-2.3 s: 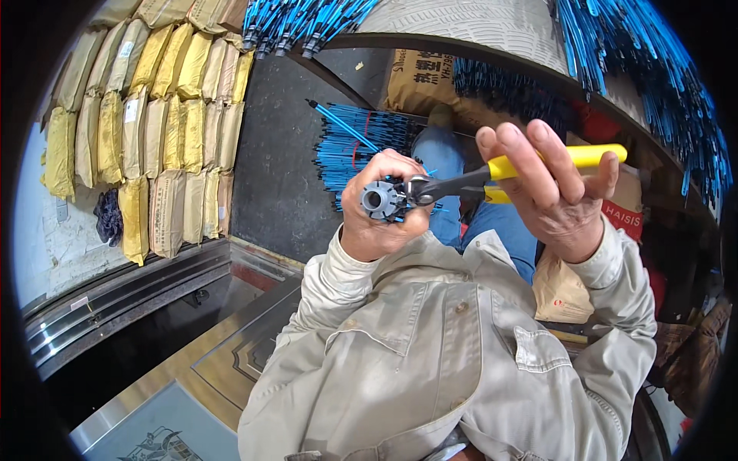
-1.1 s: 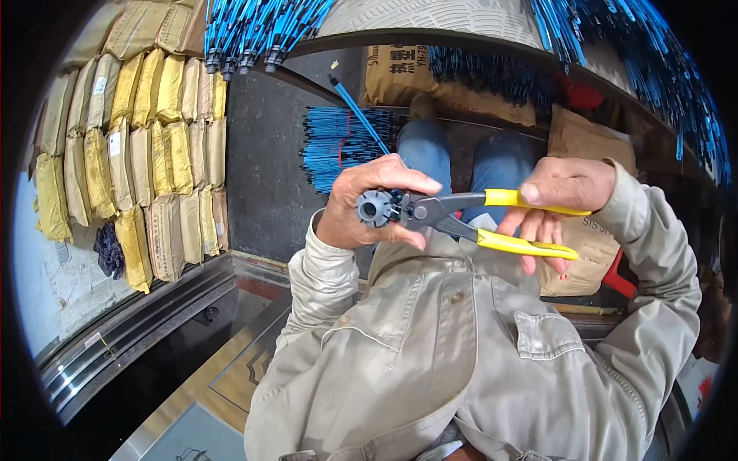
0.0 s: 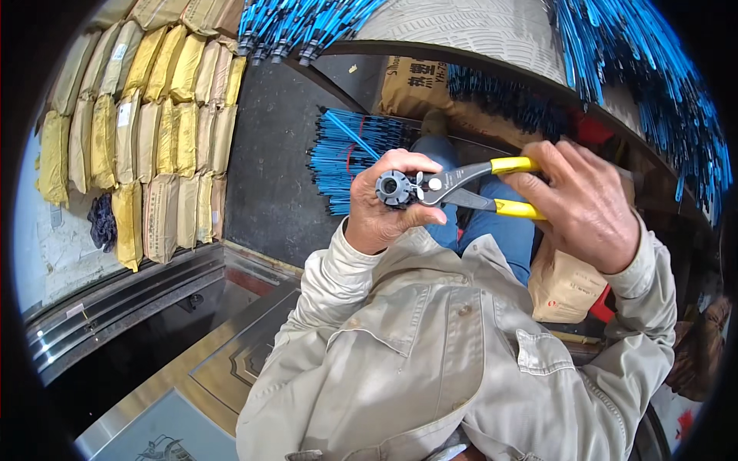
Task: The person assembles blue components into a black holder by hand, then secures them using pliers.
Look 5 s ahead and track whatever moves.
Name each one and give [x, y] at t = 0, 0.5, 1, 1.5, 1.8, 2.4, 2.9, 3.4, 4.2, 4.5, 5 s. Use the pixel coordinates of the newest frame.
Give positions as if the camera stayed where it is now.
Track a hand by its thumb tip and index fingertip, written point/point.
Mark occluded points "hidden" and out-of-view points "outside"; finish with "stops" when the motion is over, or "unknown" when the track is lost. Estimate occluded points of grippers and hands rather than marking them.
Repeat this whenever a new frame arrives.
yellow-handled pliers: [484, 188] [474, 180] [486, 184] [487, 196] [474, 198] [486, 200] [525, 219] [531, 219] [484, 27] stops
bundle of blue umbrella ribs: [398, 189] [398, 179] [398, 188] [398, 196] [397, 193] [403, 199] [425, 223] [431, 212] [333, 184] [417, 180] [439, 205]
left hand: [451, 230]/[434, 169] [448, 210]/[428, 159] [440, 220]/[423, 165] [427, 239]/[417, 178] [425, 237]/[412, 176] [389, 233]/[414, 160] [435, 276]/[453, 200] [439, 277]/[450, 207] [197, 193]/[218, 157] [297, 145]/[329, 128] [374, 169]/[391, 167]
right hand: [531, 209]/[520, 171] [496, 196]/[507, 181] [510, 214]/[522, 196] [504, 227]/[512, 212] [498, 228]/[507, 207] [494, 225]/[502, 211] [555, 246]/[561, 224] [551, 252]/[557, 227] [470, 85]/[472, 51] [430, 176]/[426, 133] [425, 257]/[421, 220]

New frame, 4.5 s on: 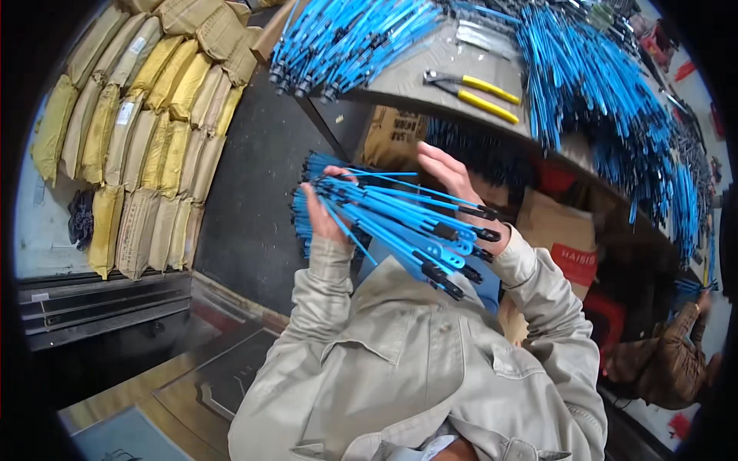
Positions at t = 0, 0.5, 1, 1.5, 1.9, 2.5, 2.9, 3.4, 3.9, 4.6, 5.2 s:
bundle of blue umbrella ribs: [398, 225] [419, 245] [422, 250] [420, 277] [424, 287] [419, 284] [412, 273] [405, 251] [387, 238] [404, 271] [429, 291]
black notched plastic holder: hidden hidden hidden hidden hidden hidden hidden hidden [504, 15] [422, 183] [431, 279]
left hand: [295, 183]/[327, 171] [358, 214]/[372, 215] [414, 240]/[414, 221] [420, 267]/[410, 277] [413, 277]/[406, 283] [408, 265]/[407, 278] [411, 294]/[401, 278] [396, 260]/[408, 241] [377, 252]/[391, 238] [395, 274]/[408, 256] [426, 292]/[431, 270]
right hand: [419, 213]/[421, 177] [416, 275]/[413, 245] [427, 247]/[425, 241] [423, 285]/[434, 270] [416, 301]/[433, 283] [423, 294]/[436, 276] [423, 279]/[431, 259] [469, 243]/[435, 199] [505, 19]/[506, 21] [453, 202]/[422, 195] [473, 260]/[458, 205]

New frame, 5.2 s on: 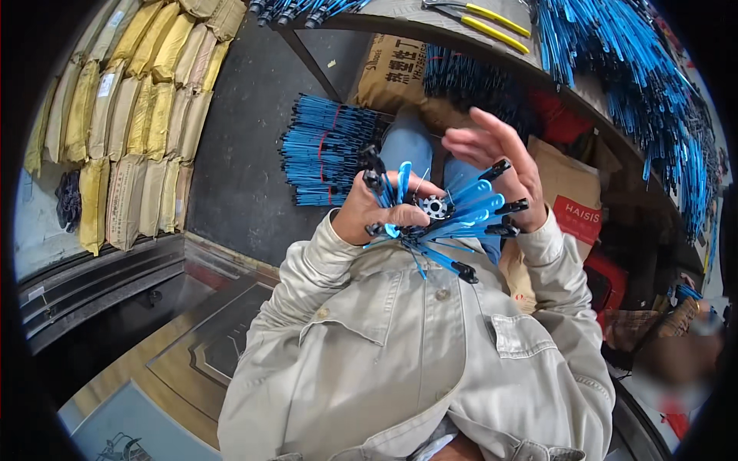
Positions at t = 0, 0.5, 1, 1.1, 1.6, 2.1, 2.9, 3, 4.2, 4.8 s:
bundle of blue umbrella ribs: [432, 221] [448, 224] [455, 209] [455, 209] [447, 212] [436, 215] [444, 243] [444, 242] [448, 212] [441, 182]
black notched plastic holder: [435, 207] [446, 209] [454, 193] [453, 194] [446, 198] [436, 202] [448, 233] [447, 234] [448, 202] [443, 179]
left hand: [430, 222]/[435, 198] [441, 229]/[445, 200] [452, 215]/[443, 184] [448, 214]/[438, 186] [438, 218]/[432, 192] [430, 217]/[430, 195] [415, 215]/[413, 214] [417, 238]/[414, 229] [441, 185]/[437, 176] [440, 199]/[436, 154]
right hand: [486, 183]/[466, 122] [454, 225]/[457, 165] [468, 195]/[464, 185] [469, 193]/[464, 185] [460, 196]/[451, 182] [441, 221]/[456, 172] [449, 257]/[453, 221] [452, 256]/[456, 218] [449, 232]/[452, 199] [436, 197]/[454, 171]

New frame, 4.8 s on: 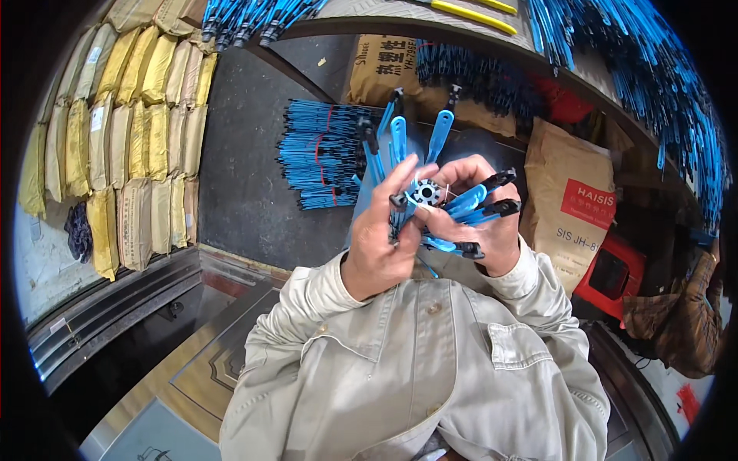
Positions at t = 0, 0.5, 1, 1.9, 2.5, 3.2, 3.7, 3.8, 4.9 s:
yellow-handled pliers: [461, 9] [461, 9] [461, 9] [461, 9] [450, 5] [442, 3] [512, 167] [517, 166] [474, 219]
bundle of blue umbrella ribs: [424, 196] [435, 214] [439, 214] [407, 251] [407, 252] [421, 204] [402, 224] [404, 223] [410, 223]
black notched plastic holder: [427, 192] [436, 207] [449, 211] [407, 250] [408, 250] [412, 212] [393, 223] [395, 223] [401, 224]
left hand: [424, 215]/[416, 166] [428, 222]/[429, 191] [442, 235]/[445, 196] [404, 293]/[416, 239] [430, 266]/[424, 232] [433, 221]/[428, 206] [429, 240]/[429, 208] [431, 241]/[432, 209] [435, 251]/[423, 213]
right hand: [421, 213]/[439, 182] [466, 258]/[458, 192] [437, 245]/[459, 196] [421, 267]/[419, 262] [419, 256]/[430, 242] [461, 8]/[479, 4] [516, 167]/[507, 151] [525, 162]/[515, 143] [491, 199]/[486, 192]

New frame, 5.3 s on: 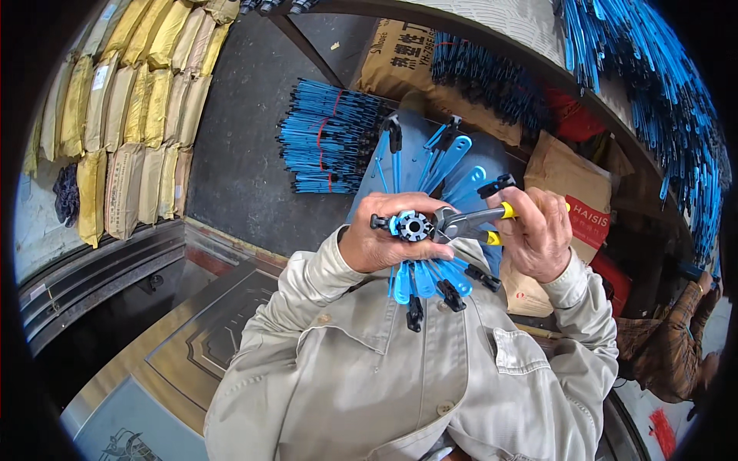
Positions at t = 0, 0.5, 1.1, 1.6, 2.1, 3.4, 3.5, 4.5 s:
yellow-handled pliers: [484, 224] [489, 261] [485, 222] [490, 215] [493, 251] [482, 263] [483, 266] [465, 227]
bundle of blue umbrella ribs: [421, 222] [420, 236] [416, 217] [416, 214] [415, 228] [404, 239] [406, 241] [413, 223]
black notched plastic holder: [414, 227] [412, 239] [410, 224] [410, 217] [407, 230] [396, 241] [400, 242] [407, 224]
left hand: [448, 261]/[446, 212] [439, 289]/[460, 224] [445, 260]/[447, 201] [444, 250]/[451, 192] [438, 281]/[455, 210] [422, 288]/[445, 227] [418, 291]/[447, 241] [439, 264]/[435, 205]
right hand: [501, 218]/[504, 199] [515, 308]/[509, 275] [514, 235]/[500, 212] [513, 208]/[498, 188] [513, 275]/[503, 256] [525, 259]/[479, 270] [526, 284]/[479, 274] [479, 238]/[474, 217]

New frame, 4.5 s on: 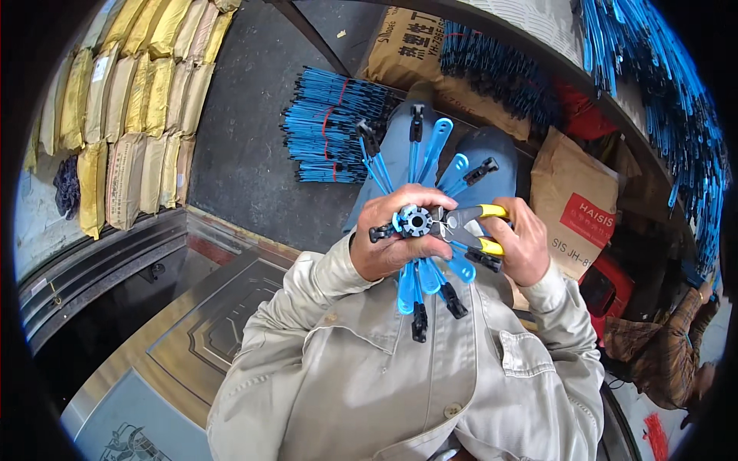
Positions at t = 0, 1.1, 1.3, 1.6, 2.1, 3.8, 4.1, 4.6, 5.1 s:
yellow-handled pliers: [475, 227] [492, 269] [510, 270] [518, 271] [502, 239] outside stops
bundle of blue umbrella ribs: [423, 221] [440, 225] [440, 231] [446, 233] [453, 189] outside stops
black notched plastic holder: [416, 221] [426, 233] [424, 243] [431, 248] [431, 198] outside stops
left hand: [449, 267]/[448, 206] [436, 291]/[455, 233] [428, 301]/[454, 239] [434, 303]/[458, 246] [455, 248]/[459, 202] unknown
right hand: [488, 239]/[485, 217] [509, 304]/[510, 301] [527, 301]/[527, 281] [542, 296]/[540, 276] [521, 266]/[518, 245] unknown

